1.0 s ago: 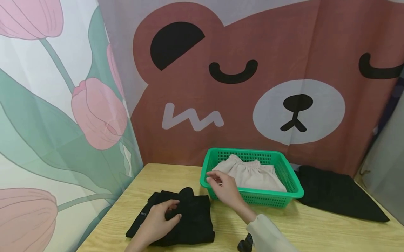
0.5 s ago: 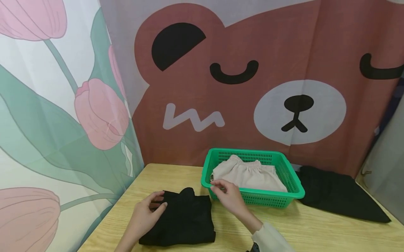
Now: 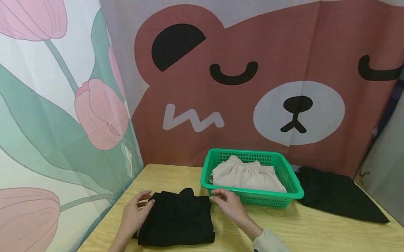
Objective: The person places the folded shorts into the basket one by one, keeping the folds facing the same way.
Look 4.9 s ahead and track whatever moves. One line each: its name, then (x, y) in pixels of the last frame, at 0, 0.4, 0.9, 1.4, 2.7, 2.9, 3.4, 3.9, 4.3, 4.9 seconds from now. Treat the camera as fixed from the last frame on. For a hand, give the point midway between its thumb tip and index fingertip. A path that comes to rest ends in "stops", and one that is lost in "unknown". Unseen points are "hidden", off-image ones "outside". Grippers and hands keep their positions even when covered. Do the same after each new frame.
left hand: (155, 197) (149, 201) (150, 206) (151, 206) (157, 205) stops
right hand: (212, 196) (211, 201) (210, 206) (208, 207) (200, 208) (199, 209) (196, 212) (194, 214) (191, 213) (193, 211)

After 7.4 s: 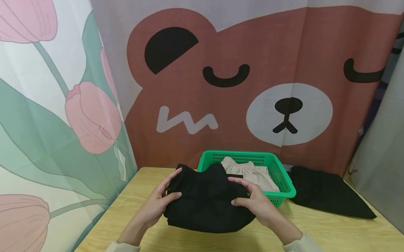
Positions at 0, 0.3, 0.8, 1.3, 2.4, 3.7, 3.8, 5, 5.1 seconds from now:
folded black shorts: (209, 200) (215, 196) (225, 188) (232, 180) (240, 169) (241, 167) (241, 167) (240, 173) (240, 173)
left hand: (183, 181) (189, 179) (198, 175) (206, 167) (217, 156) (219, 156) (219, 157) (221, 165) (221, 165)
right hand: (230, 189) (237, 185) (249, 179) (258, 173) (265, 163) (263, 161) (262, 162) (262, 170) (262, 171)

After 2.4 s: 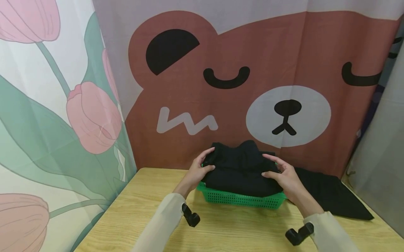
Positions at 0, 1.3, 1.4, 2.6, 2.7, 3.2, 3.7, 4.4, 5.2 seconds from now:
left hand: (217, 157) (219, 157) (219, 158) (221, 166) (221, 166) (220, 168) (220, 168) (220, 167) (226, 164)
right hand: (265, 164) (262, 162) (262, 163) (262, 171) (262, 172) (262, 174) (262, 174) (264, 175) (267, 171)

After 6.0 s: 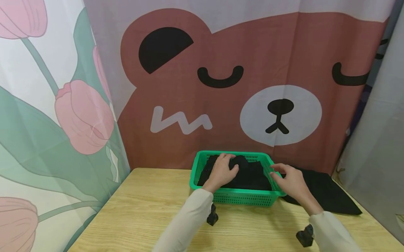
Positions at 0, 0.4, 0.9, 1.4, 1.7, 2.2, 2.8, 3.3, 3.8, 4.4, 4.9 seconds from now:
folded black shorts: (318, 191) (318, 191) (318, 191) (318, 191) (318, 191) (318, 191) (318, 191) (318, 191) (307, 182) (304, 181) (300, 178)
left hand: (239, 161) (248, 161) (260, 162) (268, 167) (272, 169) (274, 175) (281, 179) (285, 182) (288, 187) stops
right hand: (273, 170) (280, 168) (291, 166) (299, 171) (301, 179) (303, 188) (300, 197) (301, 200) (301, 204) stops

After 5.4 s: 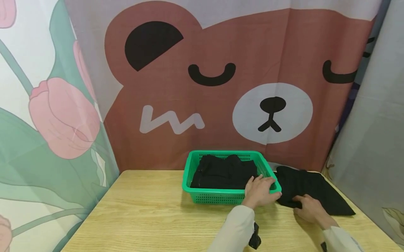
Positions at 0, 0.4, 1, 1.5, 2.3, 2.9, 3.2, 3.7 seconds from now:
folded black shorts: (308, 190) (308, 191) (309, 192) (310, 195) (310, 199) (310, 202) (311, 204) (312, 208)
right hand: (296, 206) (297, 206) (297, 208) (298, 212) (300, 218) (300, 220) (301, 225) (302, 230)

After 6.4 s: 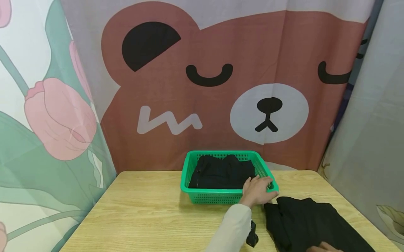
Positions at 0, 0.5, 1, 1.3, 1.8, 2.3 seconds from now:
left hand: (279, 186) (279, 185) (276, 178) (278, 176) (278, 177) (272, 187)

